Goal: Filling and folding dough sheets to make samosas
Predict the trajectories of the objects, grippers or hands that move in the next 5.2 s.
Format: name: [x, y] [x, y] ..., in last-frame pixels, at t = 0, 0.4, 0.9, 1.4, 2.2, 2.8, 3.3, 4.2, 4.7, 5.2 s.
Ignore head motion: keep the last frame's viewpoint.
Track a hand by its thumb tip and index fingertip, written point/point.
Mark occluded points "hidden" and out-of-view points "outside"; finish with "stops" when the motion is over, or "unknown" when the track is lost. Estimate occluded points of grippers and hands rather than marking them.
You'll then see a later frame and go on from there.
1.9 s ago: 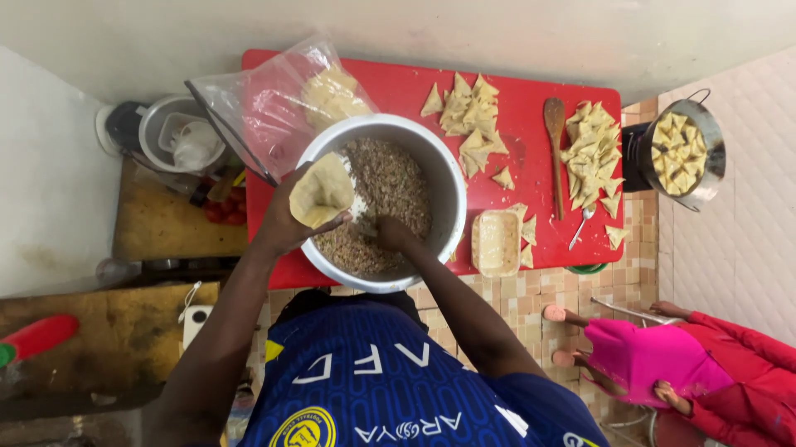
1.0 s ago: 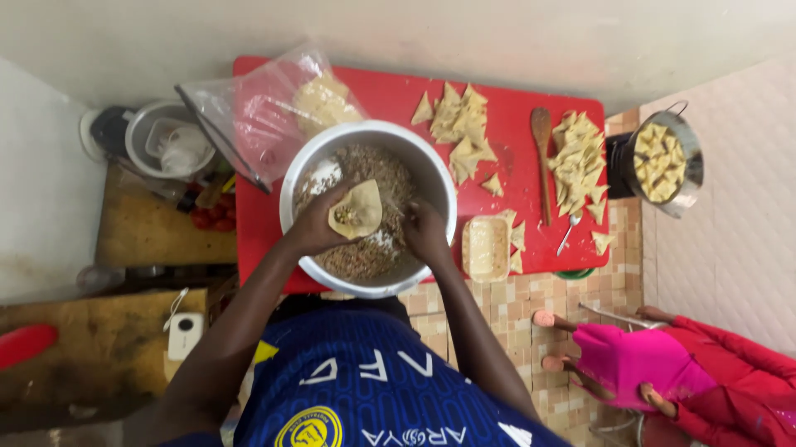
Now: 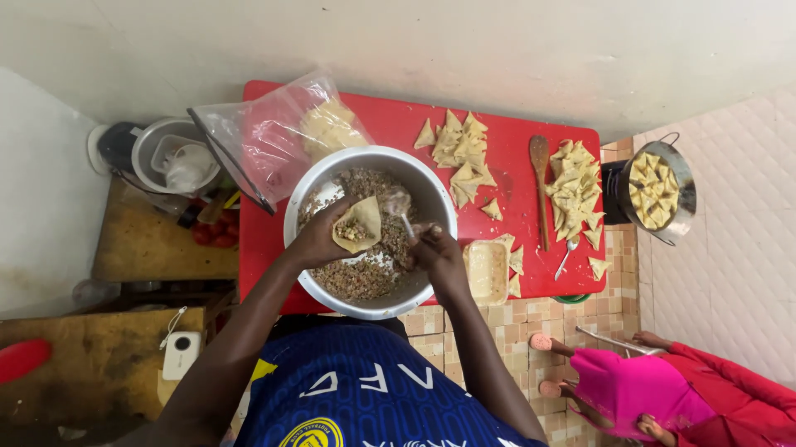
samosa dough wrapper: [357, 226] [378, 249] [370, 219] [379, 239] [443, 245] [442, 216] [447, 251] [451, 248] [517, 173] [495, 159]
left hand: [357, 250]/[358, 207] [378, 277]/[386, 235] [382, 251]/[382, 232] [396, 258]/[400, 248] [445, 241]/[447, 236] [446, 221]/[445, 206] [448, 260]/[453, 235] [457, 264]/[458, 252] [522, 174]/[521, 176] [486, 158]/[491, 144]
right hand: [412, 241]/[411, 237] [381, 217]/[396, 208] [402, 261]/[390, 225] [384, 246]/[404, 220] [483, 254]/[492, 254] [466, 289]/[472, 284] [501, 261]/[521, 261] [453, 265]/[480, 246] [533, 283]/[541, 276] [492, 265]/[497, 251]

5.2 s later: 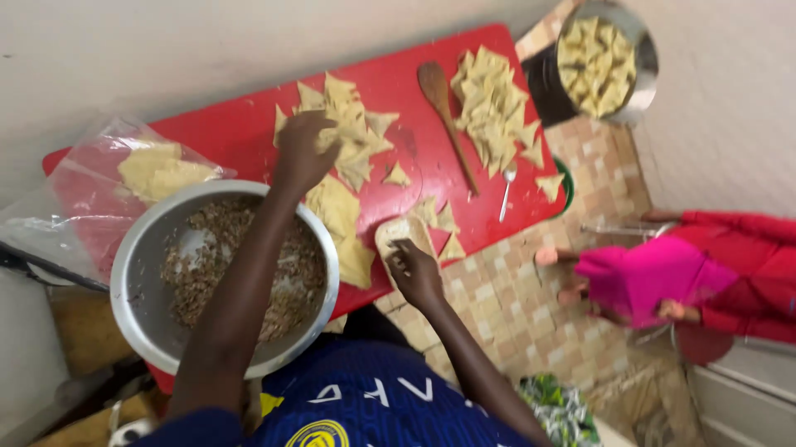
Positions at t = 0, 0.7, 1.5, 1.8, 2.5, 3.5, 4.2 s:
samosa dough wrapper: [356, 261] [347, 266] [341, 254] [268, 268] [223, 286] [173, 320] [67, 332]
left hand: [337, 143]/[335, 123] [260, 299]/[261, 288] [277, 310]/[288, 296] [277, 284]/[282, 244] [209, 282]/[216, 265] [225, 328]/[200, 258] [128, 339]/[107, 310]
right hand: [388, 263]/[390, 244] [356, 265]/[356, 250] [351, 242]/[355, 228] [324, 245]/[327, 231] [242, 275]/[251, 255] [164, 293]/[166, 280] [267, 275]/[269, 269]

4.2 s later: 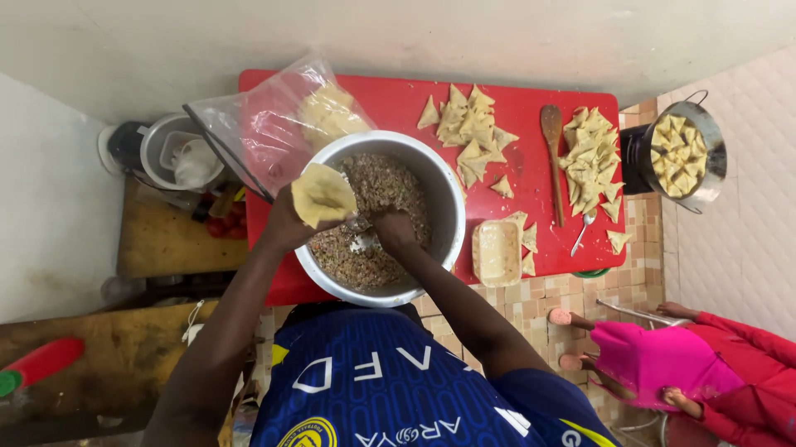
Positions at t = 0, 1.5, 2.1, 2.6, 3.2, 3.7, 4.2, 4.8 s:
samosa dough wrapper: [323, 196] [373, 216] [321, 203] [311, 220] [288, 221] [291, 226] [295, 238] [295, 230]
metal filling spoon: [362, 222] [406, 232] hidden hidden [366, 238] [372, 237] [378, 236] [380, 234]
left hand: [346, 222]/[336, 194] [376, 242]/[376, 202] [337, 234]/[332, 203] [334, 234]/[327, 215] [324, 227]/[312, 211] [324, 229]/[309, 214] [324, 252]/[307, 232] [326, 237]/[318, 222]
right hand: [382, 229]/[386, 225] [415, 236]/[410, 232] [394, 257]/[399, 255] [380, 270]/[382, 265] [382, 263]/[376, 258] [412, 244]/[417, 242] [398, 247]/[403, 245] [400, 240]/[405, 238]

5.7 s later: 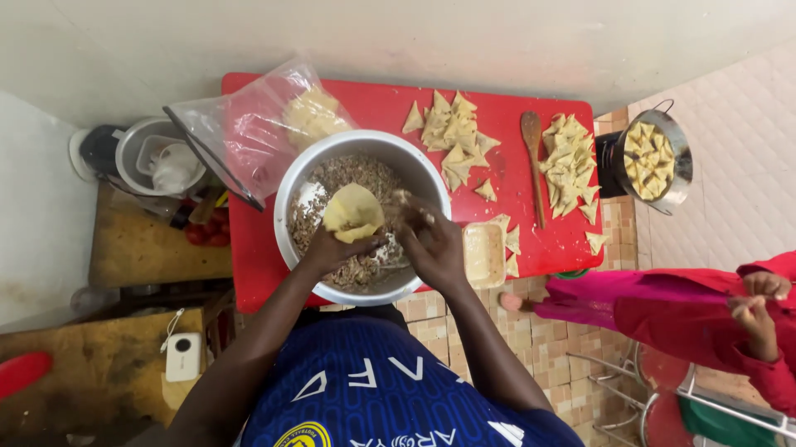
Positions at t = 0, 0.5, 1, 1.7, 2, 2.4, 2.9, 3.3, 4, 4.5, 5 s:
samosa dough wrapper: [353, 212] [370, 223] [380, 225] [405, 228] [409, 233] [414, 238] [444, 232] [427, 219] [436, 230] [446, 219] [458, 220]
left hand: [377, 241]/[374, 236] [384, 255]/[392, 237] [393, 256]/[402, 231] [412, 265]/[418, 236] [407, 264]/[414, 249] [419, 272]/[437, 247] [438, 243]/[440, 227] [420, 223]/[417, 217] [431, 236]/[434, 215] [438, 233]/[436, 203] [455, 228]/[451, 195]
right hand: [401, 223]/[402, 215] [398, 259]/[387, 214] [402, 228]/[426, 196] [427, 265]/[423, 224] [418, 264]/[412, 233] [415, 250]/[421, 233] [440, 248]/[456, 231] [472, 294]/[480, 281] [486, 253]/[508, 246] [423, 249]/[452, 213] [450, 240]/[474, 219]

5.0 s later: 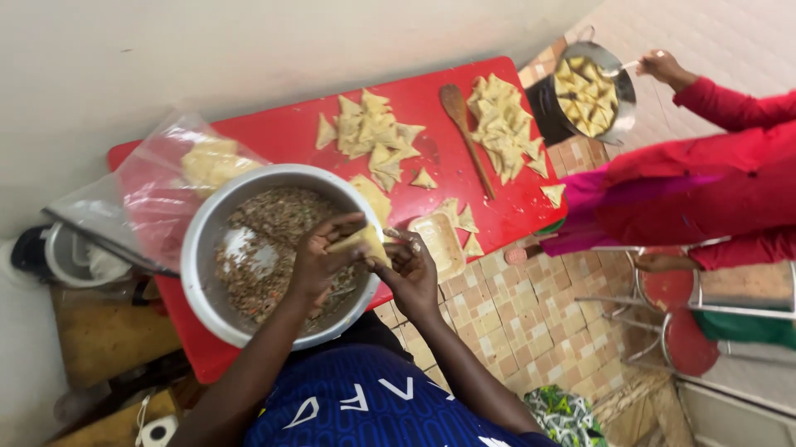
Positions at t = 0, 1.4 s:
samosa dough wrapper: [363, 243] [405, 105]
left hand: [365, 251]/[357, 215] [343, 211]/[342, 204]
right hand: [368, 263]/[389, 232] [402, 243]/[404, 237]

